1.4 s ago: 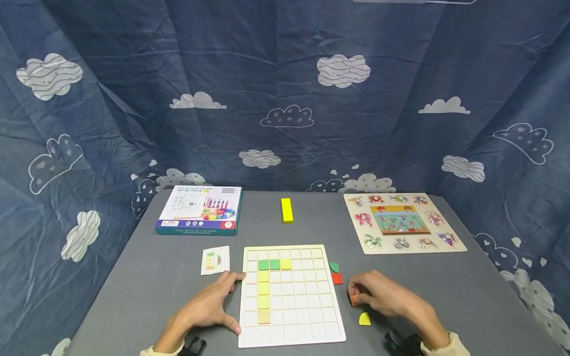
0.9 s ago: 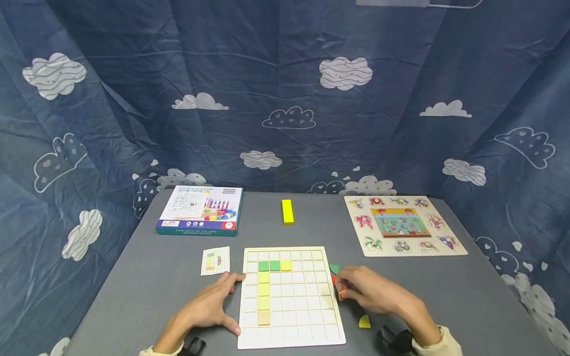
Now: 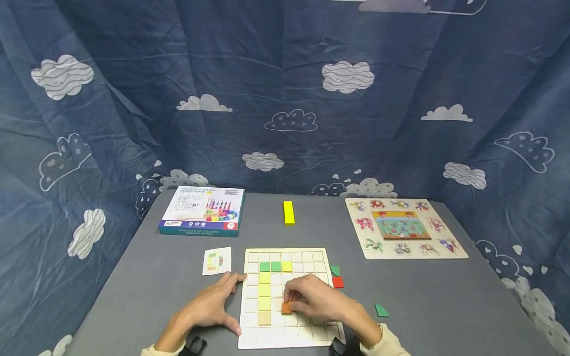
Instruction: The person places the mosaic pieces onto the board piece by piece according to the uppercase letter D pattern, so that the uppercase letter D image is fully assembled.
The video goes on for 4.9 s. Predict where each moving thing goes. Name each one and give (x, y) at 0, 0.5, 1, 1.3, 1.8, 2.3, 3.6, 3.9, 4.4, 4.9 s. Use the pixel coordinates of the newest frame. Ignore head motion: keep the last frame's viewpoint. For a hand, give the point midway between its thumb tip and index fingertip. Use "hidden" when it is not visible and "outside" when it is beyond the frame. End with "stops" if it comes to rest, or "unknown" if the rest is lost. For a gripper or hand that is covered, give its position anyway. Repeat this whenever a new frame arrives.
orange square tile: (287, 309) (279, 311) (278, 318) stops
yellow quarter-circle tile: (365, 323) (365, 323) (365, 323) (365, 323) (365, 323) (365, 323) (365, 323) (366, 324) (361, 316) (352, 300)
right hand: (296, 302) (287, 306) (284, 316) (287, 317) (286, 317) (287, 315) (368, 329) (370, 327) (366, 315) (355, 296)

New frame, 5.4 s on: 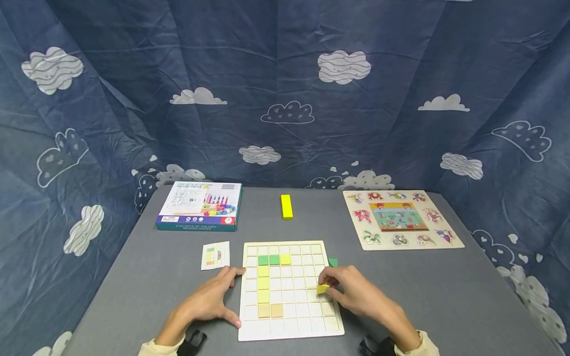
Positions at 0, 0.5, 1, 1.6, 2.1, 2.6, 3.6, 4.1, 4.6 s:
yellow quarter-circle tile: (322, 289) (297, 299) (289, 307) stops
right hand: (329, 287) (305, 295) (296, 305) (295, 307) (296, 308) (296, 308) (337, 294) (365, 296) (381, 305)

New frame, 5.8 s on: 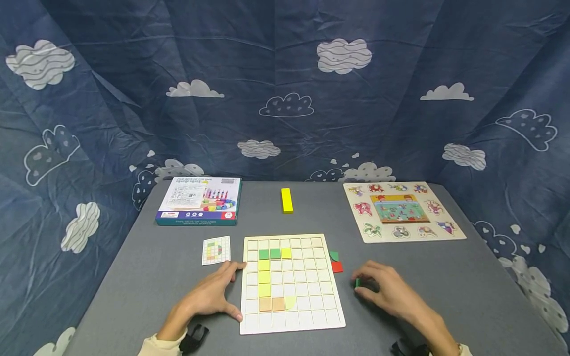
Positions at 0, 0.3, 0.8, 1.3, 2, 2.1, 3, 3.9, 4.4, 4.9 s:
green quarter-circle tile: (358, 283) (344, 282) (325, 286) (310, 286) (303, 290) stops
right hand: (360, 284) (347, 283) (331, 280) (316, 284) (311, 288) (311, 289) (309, 287) (340, 266) (343, 267) (346, 268)

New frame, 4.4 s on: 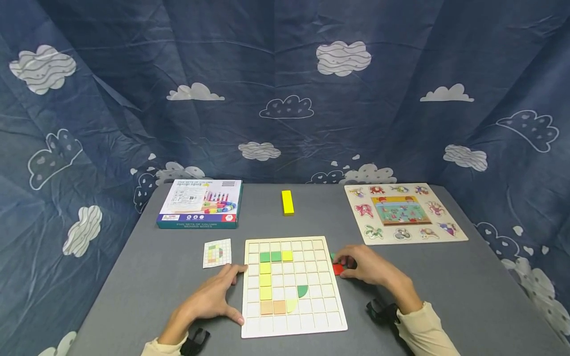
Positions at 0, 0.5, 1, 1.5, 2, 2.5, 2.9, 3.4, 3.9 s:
red square tile: (338, 269) (338, 269) (340, 271) (340, 270) (341, 267) (330, 267) (321, 268) (310, 272) (304, 275)
right hand: (344, 269) (347, 270) (347, 271) (348, 270) (349, 265) (339, 266) (330, 267) (319, 273) (312, 275)

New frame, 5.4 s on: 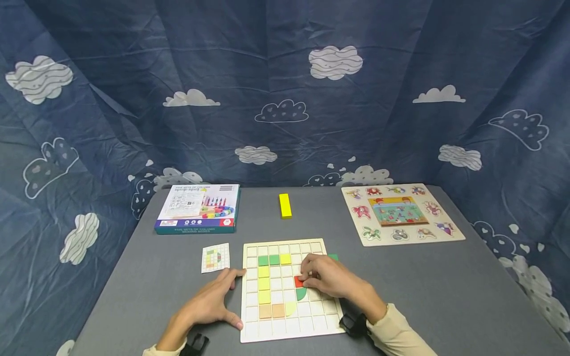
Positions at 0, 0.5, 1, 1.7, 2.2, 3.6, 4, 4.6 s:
green quarter-circle tile: (334, 257) (334, 257) (334, 257) (333, 258) (333, 255) (306, 251) (304, 257) (297, 265)
right hand: (309, 282) (309, 279) (333, 258) (337, 256) (338, 250) (313, 249) (310, 257) (305, 264)

